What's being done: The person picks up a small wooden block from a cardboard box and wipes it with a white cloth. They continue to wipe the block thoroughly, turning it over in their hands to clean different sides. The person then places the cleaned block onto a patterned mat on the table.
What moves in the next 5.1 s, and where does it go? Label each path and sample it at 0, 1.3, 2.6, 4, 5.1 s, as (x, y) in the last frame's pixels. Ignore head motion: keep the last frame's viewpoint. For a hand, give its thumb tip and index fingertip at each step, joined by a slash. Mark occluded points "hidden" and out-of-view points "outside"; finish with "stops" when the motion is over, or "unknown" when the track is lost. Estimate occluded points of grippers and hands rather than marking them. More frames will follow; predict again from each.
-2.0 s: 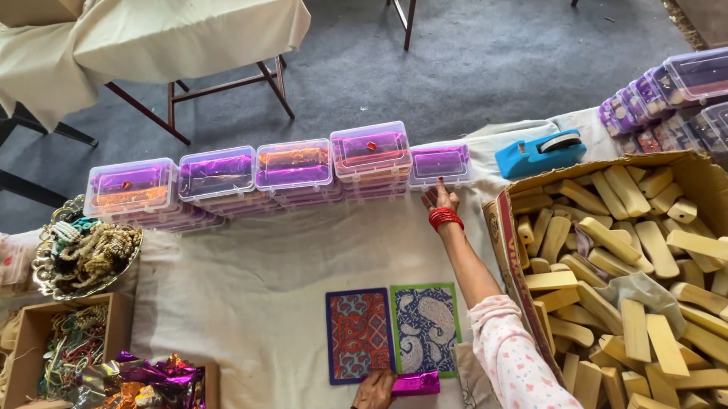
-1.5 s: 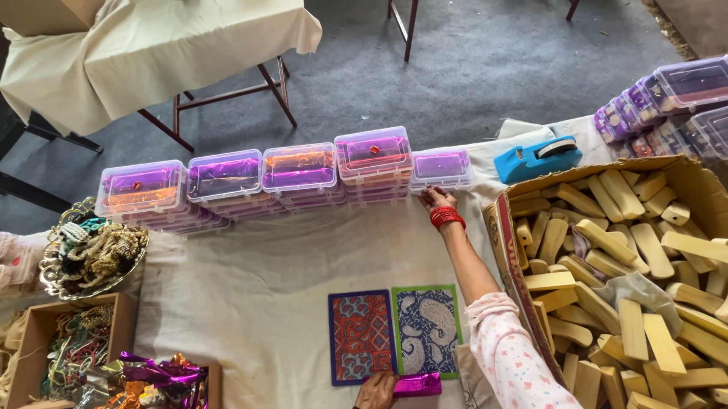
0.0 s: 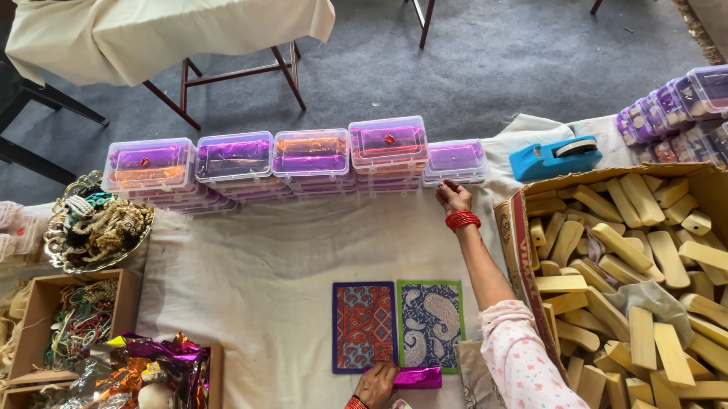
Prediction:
clear plastic lidded box: (456, 159) (424, 301) (417, 331) (421, 321) (428, 307)
purple foil-wrapped block: (416, 378) (411, 374) (394, 352) (409, 337) (424, 326)
left hand: (391, 374)/(394, 367) (386, 370)/(389, 367) (394, 358)/(391, 345) (397, 329)/(399, 315) (407, 326)/(417, 324)
right hand: (442, 183)/(444, 179) (427, 330)/(421, 328) (426, 368)/(408, 332) (421, 347)/(418, 337) (443, 326)/(421, 305)

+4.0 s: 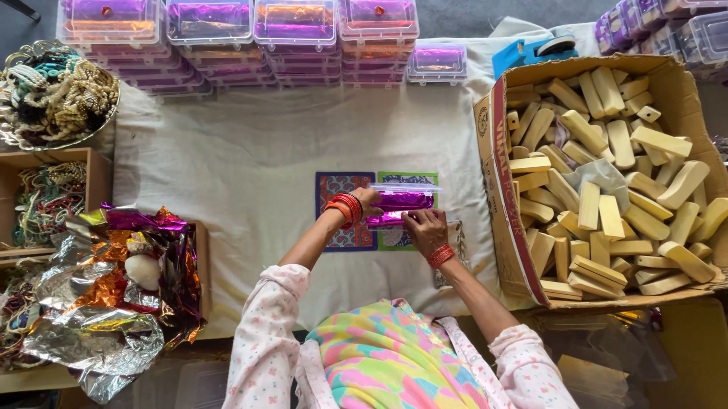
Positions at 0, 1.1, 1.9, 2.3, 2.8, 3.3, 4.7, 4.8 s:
clear plastic lidded box: (404, 203) (407, 204) (394, 211) (391, 213) (415, 159) (471, 35) (437, 45) (437, 45)
purple foil-wrapped block: (392, 218) (403, 221) (395, 221) (390, 221) (415, 168) hidden hidden hidden
left hand: (381, 213)/(383, 203) (387, 222)/(396, 221) (362, 246)/(371, 238) (367, 231)/(364, 215) (389, 183)/(379, 178) (416, 162)/(416, 159) (375, 257)/(378, 246) (366, 252)/(371, 242)
right hand: (404, 223)/(401, 214) (420, 219)/(401, 202) (438, 234)/(444, 216) (397, 242)/(409, 215) (439, 166)/(446, 162) (488, 53)/(503, 46) (408, 175)/(409, 162) (411, 198)/(411, 183)

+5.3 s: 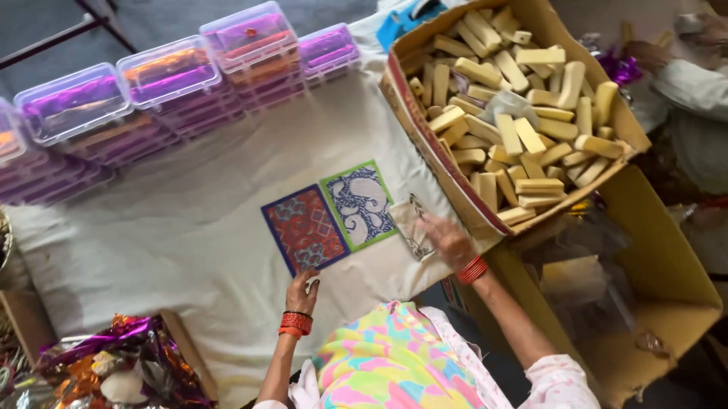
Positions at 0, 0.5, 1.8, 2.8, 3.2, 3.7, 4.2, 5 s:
small wooden block: hidden hidden (517, 178) (353, 225) (353, 225) (353, 225) (353, 225) (331, 225)
folded white cloth: (412, 226) (412, 226) (412, 226) (412, 226) (414, 223) (361, 243) (321, 272) (316, 235)
left hand: (318, 282)/(318, 274) (348, 270)/(348, 259) (329, 286)/(330, 278) (335, 282)/(335, 274) (364, 260)/(365, 252) (298, 256)/(336, 238) (301, 266)/(322, 252) (312, 234)/(334, 223)
right hand: (436, 233)/(424, 218) (521, 210)/(535, 156) (513, 188)/(528, 172) (401, 249)/(414, 212) (415, 212)/(423, 197) (372, 236)/(362, 222) (361, 222)/(357, 208) (339, 234)/(337, 206)

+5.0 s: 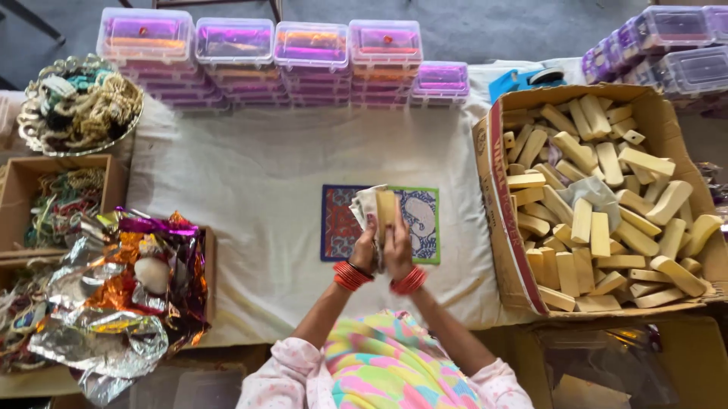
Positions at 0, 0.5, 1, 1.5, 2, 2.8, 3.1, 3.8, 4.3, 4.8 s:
small wooden block: (387, 212) (406, 201) (399, 205) (399, 207) (398, 208) (381, 222) (379, 234) (372, 234) (380, 242) (385, 243)
folded white cloth: (367, 218) (385, 223) (378, 224) (378, 226) (381, 226) (365, 212) (365, 214) (359, 215) stops
left hand: (365, 215)/(387, 217) (380, 223)/(401, 220) (377, 225)/(397, 218) (377, 225)/(397, 215) (378, 224)/(402, 215) (357, 216)/(387, 214) (364, 219)/(387, 210) (349, 220)/(377, 212) stops
right hand: (389, 224)/(400, 199) (409, 214)/(423, 185) (404, 217)/(418, 189) (404, 222)/(416, 195) (401, 221)/(406, 193) (387, 239)/(388, 213) (384, 251)/(390, 224) (379, 247)/(379, 221) (376, 256)/(375, 230) (378, 261)/(374, 237)

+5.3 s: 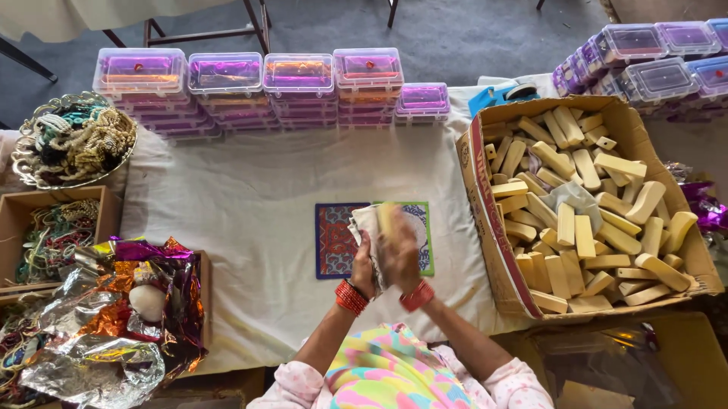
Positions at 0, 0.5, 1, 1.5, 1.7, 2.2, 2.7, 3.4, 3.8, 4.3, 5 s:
small wooden block: (390, 224) (396, 209) (389, 245) (393, 213) (381, 231) (379, 249) (395, 220) (384, 249) (395, 230) (399, 224) (389, 220)
folded white cloth: (367, 236) (379, 242) (354, 231) (372, 225) (361, 211) (360, 224) (375, 236) (367, 220) stops
left hand: (362, 233)/(389, 228) (373, 237)/(395, 229) (347, 219)/(365, 213) (374, 232)/(392, 223) (353, 219)/(383, 218) (356, 225)/(377, 217) (376, 233)/(393, 226) (363, 224)/(388, 233) (374, 228)/(398, 223) (378, 228)/(398, 223) (364, 220)/(392, 218)
right hand: (385, 235)/(397, 210) (397, 224)/(402, 194) (386, 267)/(395, 231) (397, 230)/(409, 198) (384, 253)/(390, 222) (382, 268)/(388, 238) (397, 235)/(408, 207) (386, 274)/(389, 246) (391, 242)/(406, 214) (403, 242)/(409, 214) (405, 226)/(417, 194)

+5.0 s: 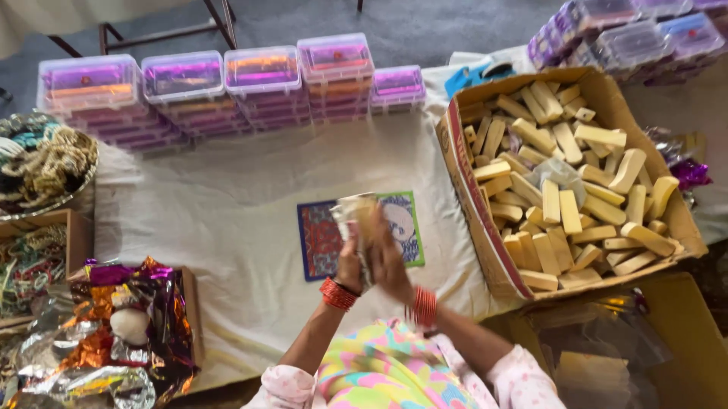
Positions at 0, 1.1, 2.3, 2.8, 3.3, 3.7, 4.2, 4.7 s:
small wooden block: (369, 225) (363, 235) (367, 221) (355, 235) (355, 222) (381, 199) (383, 191) (387, 194)
folded white cloth: (351, 226) (349, 218) (353, 231) (345, 235) (341, 230) (361, 233) (375, 241) (377, 243)
left hand: (344, 225)/(373, 219) (342, 221)/(365, 213) (347, 227)/(366, 218) (335, 231)/(361, 227) (334, 221)/(363, 216) (347, 216)/(374, 211) (364, 225)/(384, 215) (365, 227)/(386, 219)
right hand: (386, 229)/(394, 195) (375, 254)/(380, 224) (371, 240)/(373, 210) (359, 255)/(364, 226) (353, 241)/(367, 213) (380, 209)/(393, 183) (384, 206)/(388, 178) (388, 208)/(397, 181)

